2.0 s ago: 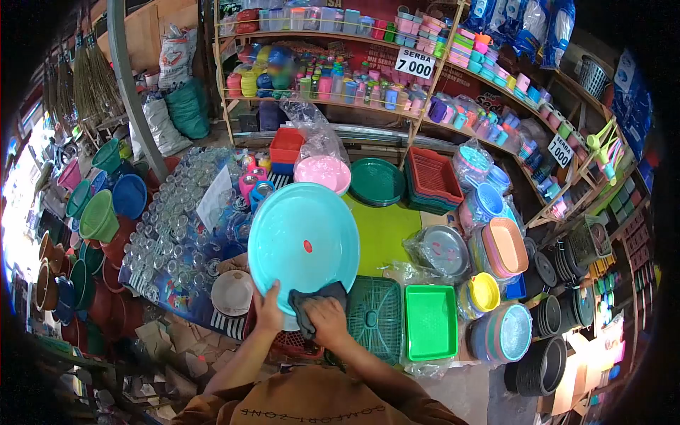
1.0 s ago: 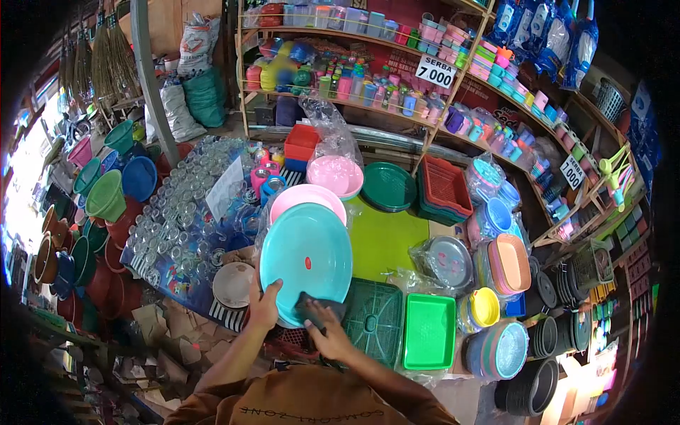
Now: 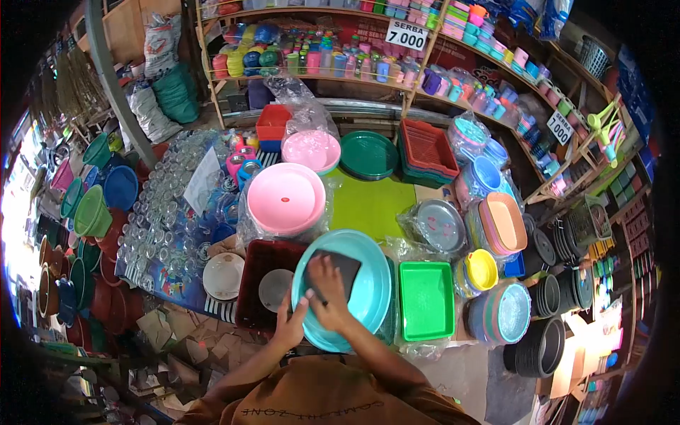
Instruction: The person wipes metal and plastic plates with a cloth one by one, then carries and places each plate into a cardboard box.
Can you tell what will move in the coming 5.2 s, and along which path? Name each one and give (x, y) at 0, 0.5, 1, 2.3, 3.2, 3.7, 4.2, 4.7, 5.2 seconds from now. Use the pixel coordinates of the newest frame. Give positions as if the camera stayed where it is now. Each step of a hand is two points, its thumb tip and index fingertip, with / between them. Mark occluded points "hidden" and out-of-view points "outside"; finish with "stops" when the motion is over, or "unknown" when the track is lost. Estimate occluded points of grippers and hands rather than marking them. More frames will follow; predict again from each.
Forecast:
turquoise round plastic plate: (343, 290) (343, 287) (314, 282) (266, 277) (275, 282) (277, 279) (260, 249) (271, 266) (255, 278)
dark gray cloth: (333, 276) (341, 287) (300, 277) (322, 280) (306, 242) (317, 235) (296, 301) (315, 257) (245, 235)
left hand: (303, 302)/(299, 283) (314, 299)/(307, 276) (286, 302)/(277, 280) (273, 330)/(276, 319) (233, 287)/(264, 288) (236, 298)/(257, 307) (219, 302)/(242, 300) (221, 301)/(241, 293) (204, 276)/(232, 271)
right hand: (309, 294)/(313, 263) (314, 298)/(329, 271) (283, 303)/(281, 269) (323, 309)/(302, 301) (292, 278)/(292, 244) (307, 250)/(309, 227) (308, 265)/(287, 264) (325, 232)/(310, 231) (232, 284)/(222, 250)

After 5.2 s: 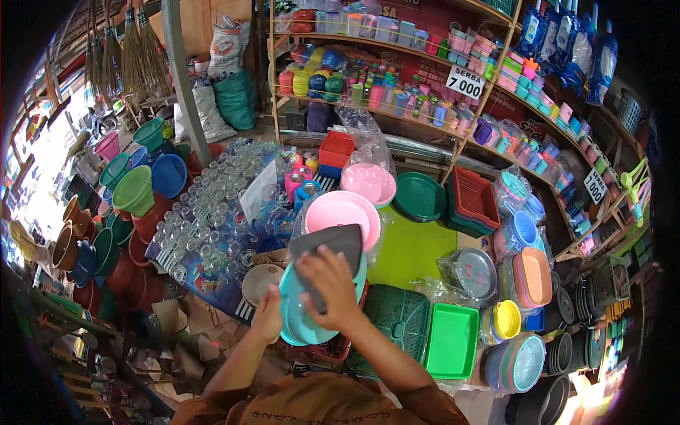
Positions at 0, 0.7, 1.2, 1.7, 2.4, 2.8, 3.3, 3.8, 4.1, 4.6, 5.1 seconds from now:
turquoise round plastic plate: (321, 293) (324, 265) (326, 281) (347, 288) (353, 275) (361, 295) (344, 275) (345, 294) (362, 294) (369, 312) (396, 334)
dark gray cloth: (327, 253) (319, 306) (366, 298) (403, 282) (380, 310) (399, 256) (384, 309) (392, 336) (405, 344) (406, 359) (411, 388)
left hand: (272, 282)/(297, 283) (270, 270)/(292, 268) (274, 278)/(295, 276) (301, 290)/(322, 286) (305, 278)/(325, 275) (318, 291)/(333, 285) (344, 319)/(331, 315) (346, 348)/(347, 339) (326, 320)/(317, 303) (327, 332)/(323, 313) (359, 341)/(358, 324)
right hand: (304, 295)/(302, 262) (314, 350)/(295, 325) (347, 317)/(362, 290) (372, 294)/(394, 267) (351, 336)/(368, 305) (372, 267)/(385, 240) (416, 294)/(401, 299) (383, 316)/(380, 311) (399, 327)/(396, 322) (403, 346)/(400, 343) (415, 371)/(410, 371)

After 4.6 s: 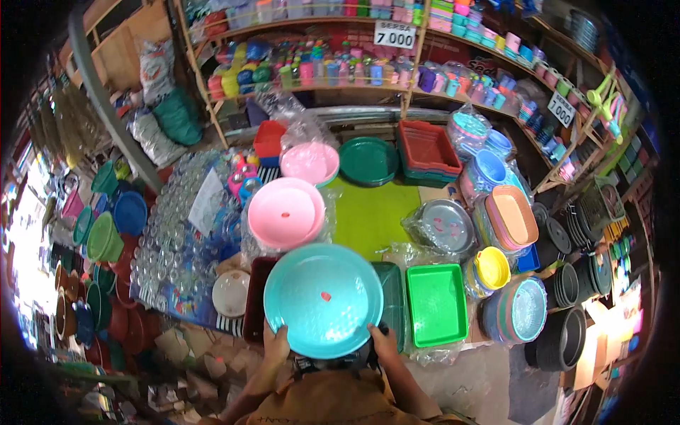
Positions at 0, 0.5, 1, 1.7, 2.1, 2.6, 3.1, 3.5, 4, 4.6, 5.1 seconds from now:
turquoise round plastic plate: (324, 299) (365, 314) (392, 353) (460, 393) (523, 376) (549, 369) (574, 366) (582, 377) (588, 396) (600, 376) (613, 362)
dark gray cloth: (379, 338) (395, 367) (381, 406) outside (491, 418) (523, 411) (548, 402) (557, 406) (564, 419) (584, 402) (600, 386)
left hand: (285, 328)/(277, 310) (321, 331)/(318, 312) (342, 344)/(351, 326) (423, 379)/(433, 359) (501, 363)/(507, 348) (531, 354)/(536, 342) (566, 348)/(568, 341) (577, 358)/(579, 353) (586, 381)/(588, 376) (600, 360)/(595, 361) (611, 350)/(609, 350)
right hand: (372, 326)/(370, 322) (393, 348)/(390, 349) (393, 394)/(390, 391) outside (510, 411)/(506, 408) (534, 402)/(530, 401) (556, 394)/(552, 394) (564, 401)/(560, 401) (570, 417)/(567, 416) (589, 395)/(586, 397) (604, 380)/(601, 382)

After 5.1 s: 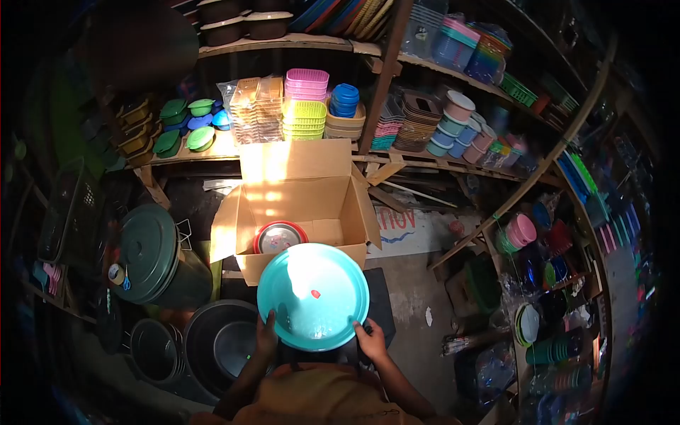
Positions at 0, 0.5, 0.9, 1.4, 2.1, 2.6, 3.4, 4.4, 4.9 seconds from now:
turquoise round plastic plate: (313, 295) (316, 231) (302, 192) (283, 212) (277, 236) stops
dark gray cloth: (367, 335) (364, 272) (350, 225) (322, 232) (307, 258) (306, 262) (316, 253) (303, 224) (280, 270)
left hand: (270, 311)/(273, 303) (283, 249)/(281, 247) (276, 216)/(274, 216) (267, 240)/(261, 241) (262, 255)/(258, 252) (263, 257)/(257, 253) (271, 256)/(268, 257) (278, 258)/(274, 252) (323, 334)/(307, 337)
right hand: (355, 324)/(358, 319) (355, 257)/(352, 259) (342, 210)/(341, 216) (314, 223)/(315, 223) (301, 250)/(305, 251) (300, 254)/(304, 253) (316, 249)/(318, 248) (303, 220)/(302, 218) (281, 263)/(273, 268)

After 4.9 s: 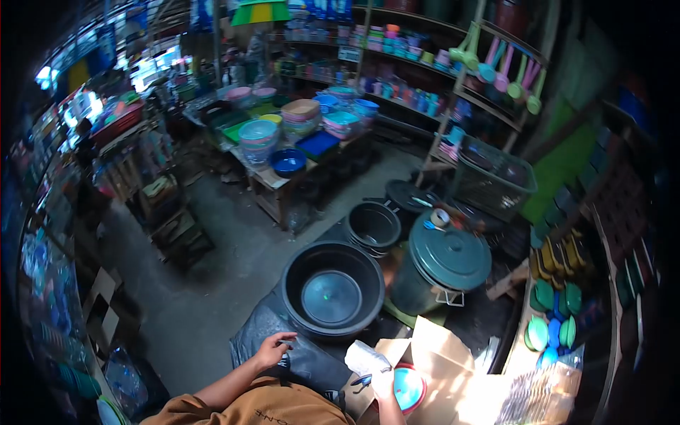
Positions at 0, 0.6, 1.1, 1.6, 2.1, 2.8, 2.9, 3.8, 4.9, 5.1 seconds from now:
dark gray cloth: (365, 360) (265, 325) (246, 284) (254, 206) (242, 181) (215, 141) (213, 140) (201, 118) (205, 103) (209, 104)
left hand: (288, 347)/(297, 336) (212, 320)/(218, 310) (203, 286)/(208, 277) (213, 211)/(215, 207) (210, 194)/(211, 193) (192, 152)/(193, 152) (190, 153)/(190, 154) (183, 125)/(183, 125) (197, 105)/(199, 105) (202, 104)/(204, 104)
right hand: (371, 364)/(372, 356) (268, 325)/(273, 322) (249, 282)/(253, 281) (256, 204)/(256, 203) (243, 178)/(248, 179) (216, 139)/(217, 140) (215, 138)/(215, 139) (203, 116)/(204, 117) (209, 100)/(208, 102) (213, 100)/(213, 103)

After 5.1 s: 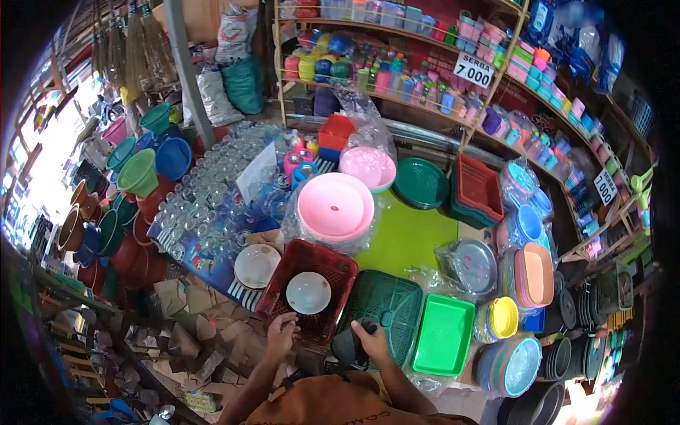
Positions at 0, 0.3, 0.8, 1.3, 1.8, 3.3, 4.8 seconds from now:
dark gray cloth: (352, 343) (361, 317) (350, 257) (350, 252) (350, 248) (397, 350) (384, 311)
pink round plastic plate: (335, 207) (335, 207) (334, 206) (335, 206) (334, 205) (408, 314) (370, 289)
left hand: (292, 323)/(294, 315) (297, 296)/(300, 289) (309, 224)/(301, 222) (310, 223)/(302, 222) (309, 219)/(299, 215) (365, 298)/(374, 288) (332, 292)/(337, 273)
right hand: (355, 323)/(354, 327) (369, 295)/(367, 303) (357, 233)/(364, 241) (360, 229)/(363, 238) (360, 225)/(359, 231) (374, 373)/(385, 349) (362, 336)/(368, 312)

